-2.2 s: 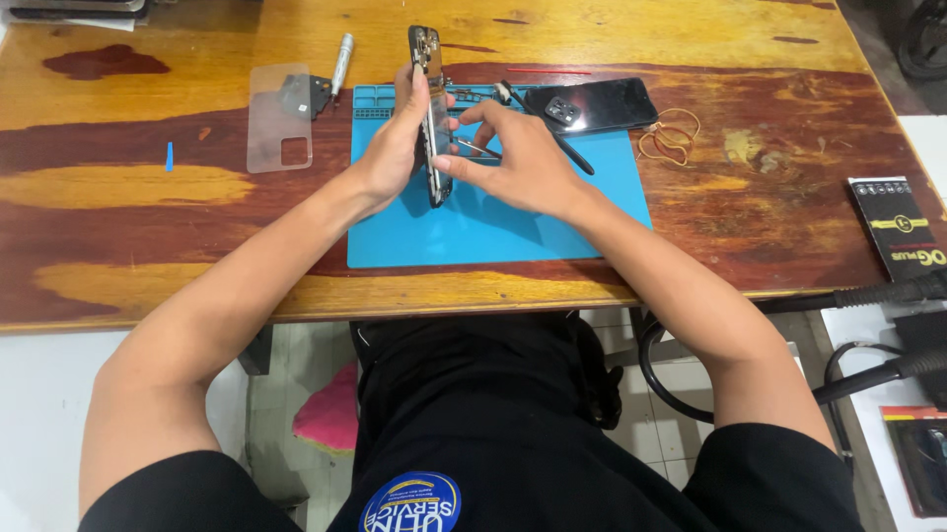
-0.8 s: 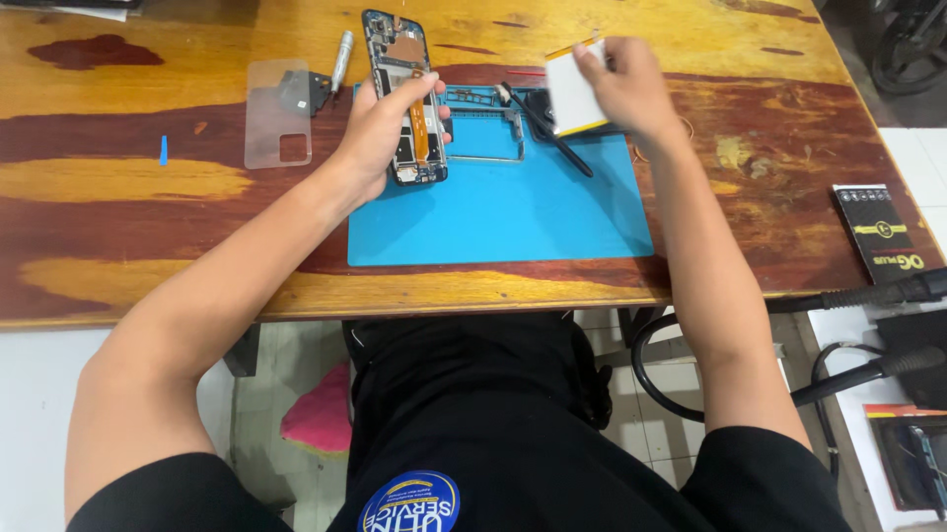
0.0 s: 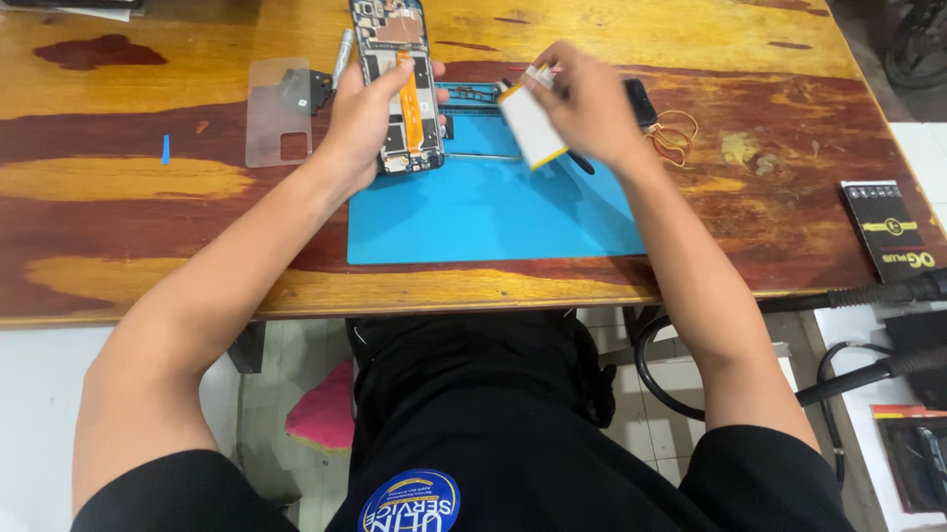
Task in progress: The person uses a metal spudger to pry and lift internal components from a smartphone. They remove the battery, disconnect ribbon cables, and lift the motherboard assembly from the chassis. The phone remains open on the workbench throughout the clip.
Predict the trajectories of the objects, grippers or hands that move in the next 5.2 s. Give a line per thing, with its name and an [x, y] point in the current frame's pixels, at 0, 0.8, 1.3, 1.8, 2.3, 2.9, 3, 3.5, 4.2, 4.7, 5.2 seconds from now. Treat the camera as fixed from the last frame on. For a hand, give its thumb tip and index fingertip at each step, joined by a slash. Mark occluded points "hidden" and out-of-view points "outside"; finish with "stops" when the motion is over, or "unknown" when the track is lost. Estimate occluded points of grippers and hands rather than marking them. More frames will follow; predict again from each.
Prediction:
opened smartphone chassis: [398, 83] [403, 89] [405, 90] [429, 108] [434, 114] [440, 117] [438, 117] [438, 115] [397, 84] [390, 81] [362, 62]
white battery with yellow edges: [534, 123] [612, 94] [580, 97] [597, 98] stops
metal spudger: [542, 77] [607, 53] [576, 59] [496, 124] [477, 149] [483, 145] [482, 144] [482, 143] [530, 110] [510, 108] hidden
black cleaning brush: [577, 158] [577, 158] [577, 158] [577, 158] [577, 158] [577, 158] [577, 158] [577, 158] [577, 158] [516, 103] [451, 139]
orange ribbon cable: [411, 109] [414, 115] [416, 116] [434, 137] [437, 145] [442, 148] [441, 151] [442, 144] [406, 101] [395, 92] [370, 70]
left hand: [408, 59]/[423, 56] [414, 62]/[431, 61] [416, 65]/[434, 68] [443, 98]/[453, 87] [452, 119]/[452, 93] [455, 121]/[458, 85] [456, 121]/[457, 83] [453, 109]/[459, 83] [403, 52]/[410, 38] [353, 9]/[423, 44] outside/[389, 8]
right hand: [513, 73]/[526, 60] [572, 37]/[578, 33] [539, 36]/[555, 32] [478, 110]/[473, 83] [471, 134]/[448, 87] [473, 131]/[457, 88] [481, 133]/[457, 86] [482, 132]/[455, 86] [519, 115]/[538, 108] [526, 122]/[536, 112] [469, 139]/[478, 136]

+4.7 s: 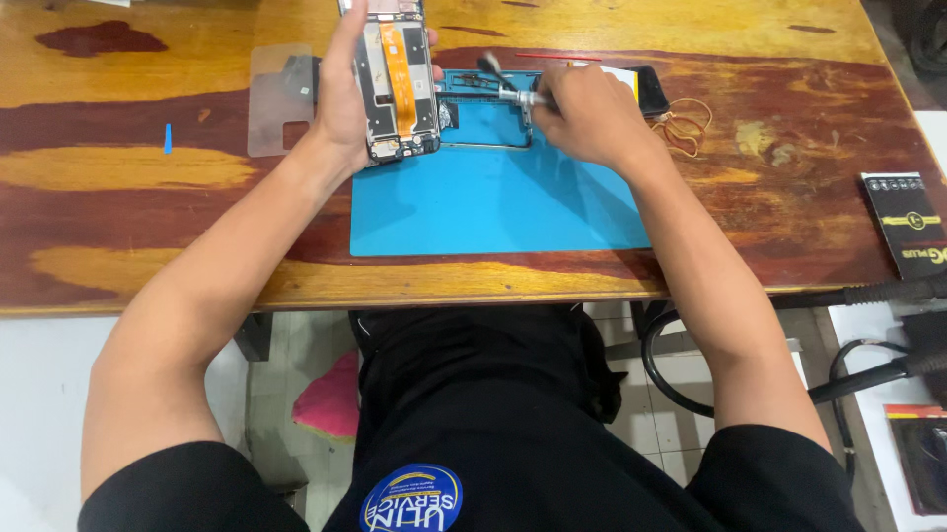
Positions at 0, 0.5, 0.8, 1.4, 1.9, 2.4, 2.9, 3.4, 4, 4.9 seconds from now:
opened smartphone chassis: [395, 68] [366, 48] [381, 54] [386, 58] [406, 72] [429, 97] [420, 89] [427, 88] [383, 59] [411, 76]
black cleaning brush: [521, 92] [455, 128] [449, 134] [455, 133] [478, 93] [486, 95] [468, 142] [494, 70] [479, 109] [469, 109]
orange ribbon cable: [400, 80] [374, 57] [389, 64] [392, 66] [411, 91] [431, 114] [423, 102] [430, 112] [389, 69] [416, 89]
left hand: outside/[428, 30] outside outside outside/[418, 4] outside/[444, 23] [357, 5]/[469, 56] [350, 5]/[455, 47] outside/[464, 47] outside/[415, 12] [356, 5]/[445, 32]
right hand: [535, 111]/[545, 100] [475, 128]/[485, 124] [472, 136]/[487, 135] [479, 135]/[500, 135] [499, 101]/[526, 103] [496, 97]/[520, 105] [485, 146]/[514, 140] [514, 77]/[546, 79] [499, 118]/[532, 126] [490, 117]/[522, 118]

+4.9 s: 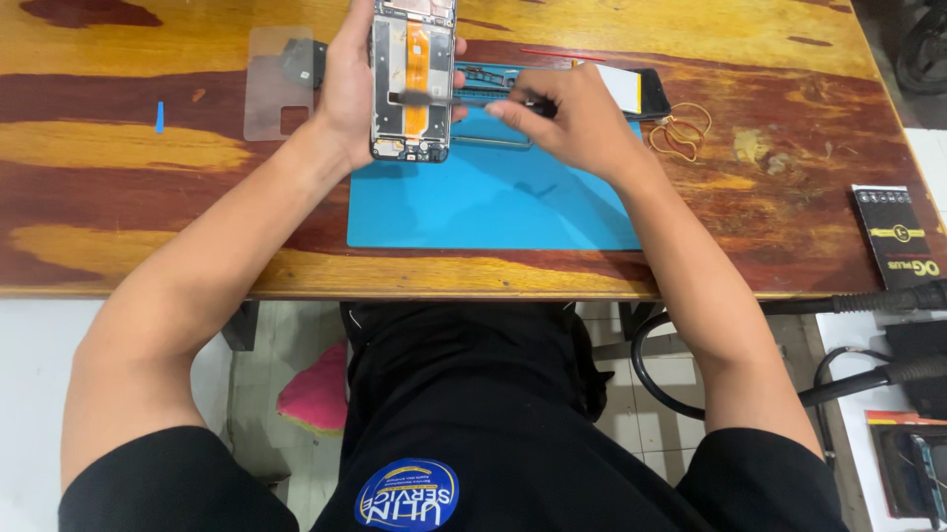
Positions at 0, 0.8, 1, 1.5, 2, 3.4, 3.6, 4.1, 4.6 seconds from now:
opened smartphone chassis: [413, 66] [429, 85] [430, 87] [429, 91] [423, 91] [436, 108] [440, 107] [424, 84] [422, 82]
black cleaning brush: [473, 102] [484, 77] [473, 115] [467, 120] [473, 107] [457, 146] [488, 84] [492, 65] [492, 63]
orange ribbon cable: [417, 80] [429, 107] [431, 104] [432, 109] [425, 107] [437, 124] [437, 128] [424, 103] [426, 99]
left hand: outside/[449, 23] outside/[470, 48] outside/[471, 46] outside/[470, 58] [360, 1]/[459, 59] [386, 18]/[483, 82] [389, 15]/[486, 79] outside/[463, 40] outside/[464, 43]
right hand: [491, 112]/[522, 115] [499, 92]/[527, 101] [490, 127]/[517, 127] [484, 131]/[510, 131] [481, 115]/[508, 116] [470, 155]/[484, 130] [502, 96]/[536, 92] [507, 75]/[537, 87] [506, 73]/[542, 91]

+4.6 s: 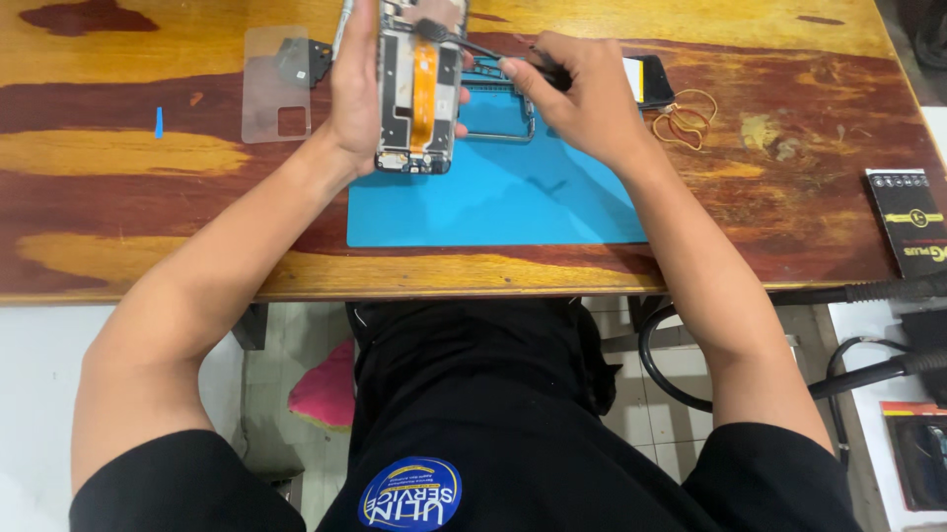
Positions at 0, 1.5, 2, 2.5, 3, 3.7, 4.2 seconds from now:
opened smartphone chassis: [420, 77] [428, 81] [442, 100] [419, 77] [436, 97] [428, 93] [428, 89]
black cleaning brush: [491, 55] [518, 20] [500, 38] [530, 16] [504, 36] stops
orange ribbon cable: [425, 95] [431, 99] [439, 124] [420, 95] [432, 118] [428, 107] [428, 106]
left hand: outside/[462, 35] [357, 3]/[469, 40] [383, 29]/[491, 63] outside/[461, 36] outside/[488, 68] outside/[473, 51] outside/[471, 49]
right hand: [505, 64]/[543, 82] [533, 33]/[567, 66] [516, 55]/[553, 78] [540, 25]/[569, 55] [518, 49]/[552, 72] [526, 50]/[545, 57] [523, 49]/[560, 67]

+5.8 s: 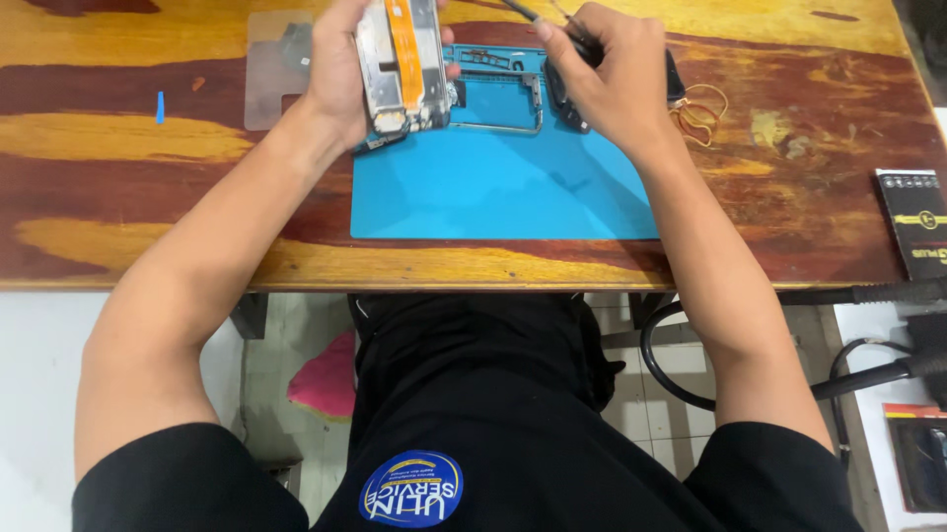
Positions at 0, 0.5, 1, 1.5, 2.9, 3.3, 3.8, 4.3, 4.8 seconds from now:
opened smartphone chassis: [400, 38] [375, 30] [400, 47] [405, 35] stops
metal spudger: hidden hidden [555, 72] [493, 71] [497, 84] stops
black cleaning brush: [528, 15] [506, 70] [522, 84] [500, 51] stops
orange ribbon cable: [405, 53] [376, 35] [417, 52] [420, 37] stops
left hand: outside outside [414, 26]/[430, 16] [445, 68]/[444, 9] [449, 55]/[445, 12] [462, 79]/[464, 27] [461, 88]/[467, 34] [457, 98]/[447, 4] [458, 97]/[449, 2]
right hand: [542, 23]/[576, 59] [517, 75]/[546, 84] [531, 100]/[559, 85] [500, 77]/[512, 76] [496, 89]/[505, 86] [496, 89]/[508, 85] [495, 88]/[504, 85] [492, 94]/[506, 95] [492, 91]/[503, 95]

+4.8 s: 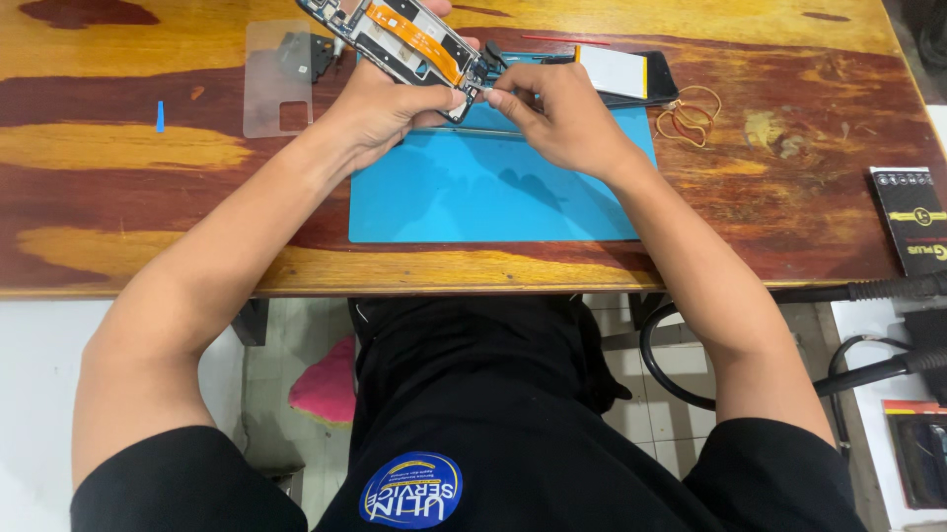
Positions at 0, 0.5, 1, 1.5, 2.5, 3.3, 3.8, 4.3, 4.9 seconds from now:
opened smartphone chassis: [400, 38] [405, 42] [401, 45] [398, 41] [451, 89] [455, 96] [458, 101] [429, 72] [390, 37]
metal spudger: [487, 90] [482, 95] [477, 101] [488, 90] [499, 55] [500, 60] [501, 68] [509, 79] [513, 109]
orange ribbon cable: [416, 40] [420, 45] [418, 48] [416, 35] [466, 95] [469, 103] [473, 113] [504, 213] [523, 175]
left hand: [455, 102]/[445, 8] [451, 107]/[454, 18] [445, 110]/[454, 27] [446, 98]/[452, 23] [455, 93]/[502, 76] [459, 96]/[503, 88] [467, 100]/[505, 95] [439, 50]/[468, 62] outside/[414, 17]
right hand: [488, 96]/[499, 100] [489, 102]/[491, 106] [485, 108]/[484, 114] [498, 98]/[513, 114] [516, 62]/[514, 56] [511, 64]/[513, 63] [513, 71]/[513, 83] [501, 86]/[532, 104] [507, 128]/[517, 120]

